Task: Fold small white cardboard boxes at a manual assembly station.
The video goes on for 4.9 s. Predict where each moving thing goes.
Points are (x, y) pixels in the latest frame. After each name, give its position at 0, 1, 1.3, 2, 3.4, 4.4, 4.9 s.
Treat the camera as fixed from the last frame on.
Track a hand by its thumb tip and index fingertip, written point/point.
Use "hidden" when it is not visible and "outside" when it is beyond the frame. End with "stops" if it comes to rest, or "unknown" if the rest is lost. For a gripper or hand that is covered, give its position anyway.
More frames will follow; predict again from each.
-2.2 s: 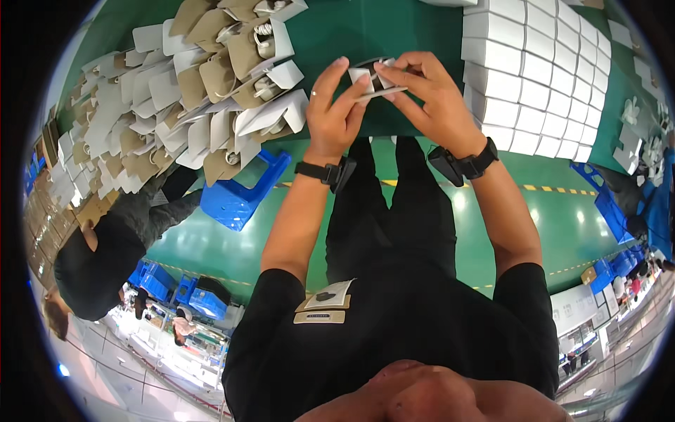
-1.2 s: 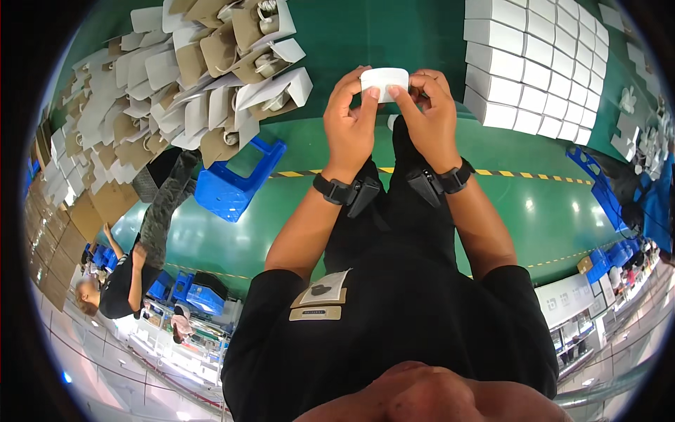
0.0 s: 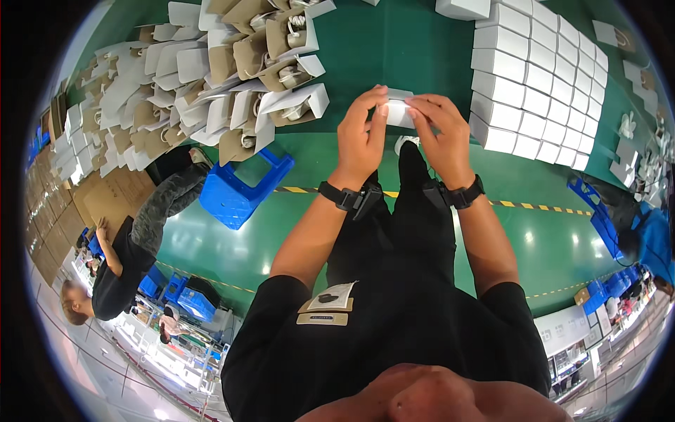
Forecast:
small white cardboard box: (398, 109) (430, 42) (452, 29) (463, 41) stops
small white cardboard box: (298, 105) (298, 105) (298, 105) hidden (386, 108) (380, 112) (384, 117)
left hand: (387, 108)/(388, 98) (399, 27)/(399, 24) (416, 19)/(412, 4) (312, 144)/(312, 127) (393, 111)/(383, 89) (365, 115)/(382, 97) (374, 126)/(387, 106)
right hand: (414, 112)/(410, 102) (425, 103)/(437, 87) (409, 98)/(412, 85) (311, 116)/(304, 87) (408, 115)/(405, 101) (405, 132)/(388, 106) (415, 137)/(407, 124)

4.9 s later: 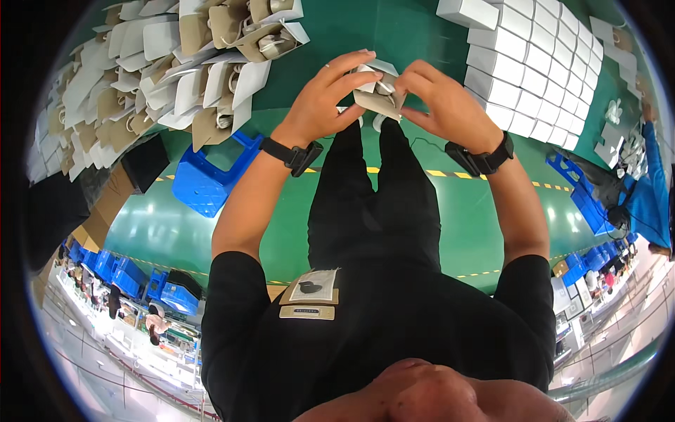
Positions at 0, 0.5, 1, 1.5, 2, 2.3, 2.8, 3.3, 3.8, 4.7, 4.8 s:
small white cardboard box: (380, 88) (382, 90) (373, 92) (371, 93) (377, 85) (375, 77) (390, 79) (391, 76) (395, 81) (382, 98) (382, 98)
left hand: (363, 98)/(379, 76) (357, 103)/(380, 91) (360, 109)/(373, 102) (357, 114)/(373, 102) (361, 96)/(378, 86) (364, 99)/(371, 81) (371, 97)/(383, 79) (370, 95)/(377, 73) (365, 101)/(373, 89) (361, 95)/(373, 76) (363, 94)/(375, 77)
right hand: (410, 110)/(402, 96) (410, 105)/(411, 99) (409, 120)/(398, 113) (402, 117)/(381, 104) (408, 112)/(401, 99) (399, 103)/(400, 75) (396, 108)/(392, 78) (397, 103)/(397, 84) (410, 114)/(395, 97) (409, 114)/(385, 106) (408, 111)/(384, 103)

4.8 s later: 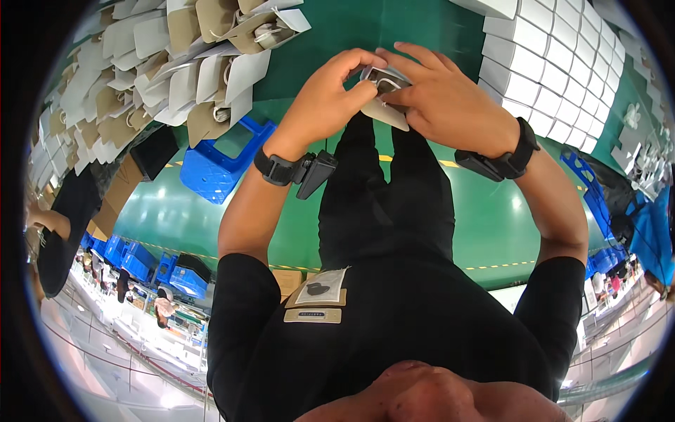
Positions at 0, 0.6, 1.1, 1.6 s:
left hand: (368, 84)/(382, 65) (374, 89)/(384, 67) (379, 93)/(387, 71) (382, 115)/(386, 79)
right hand: (417, 102)/(391, 94) (398, 99)/(394, 97) (393, 92)/(399, 89) (401, 89)/(403, 83)

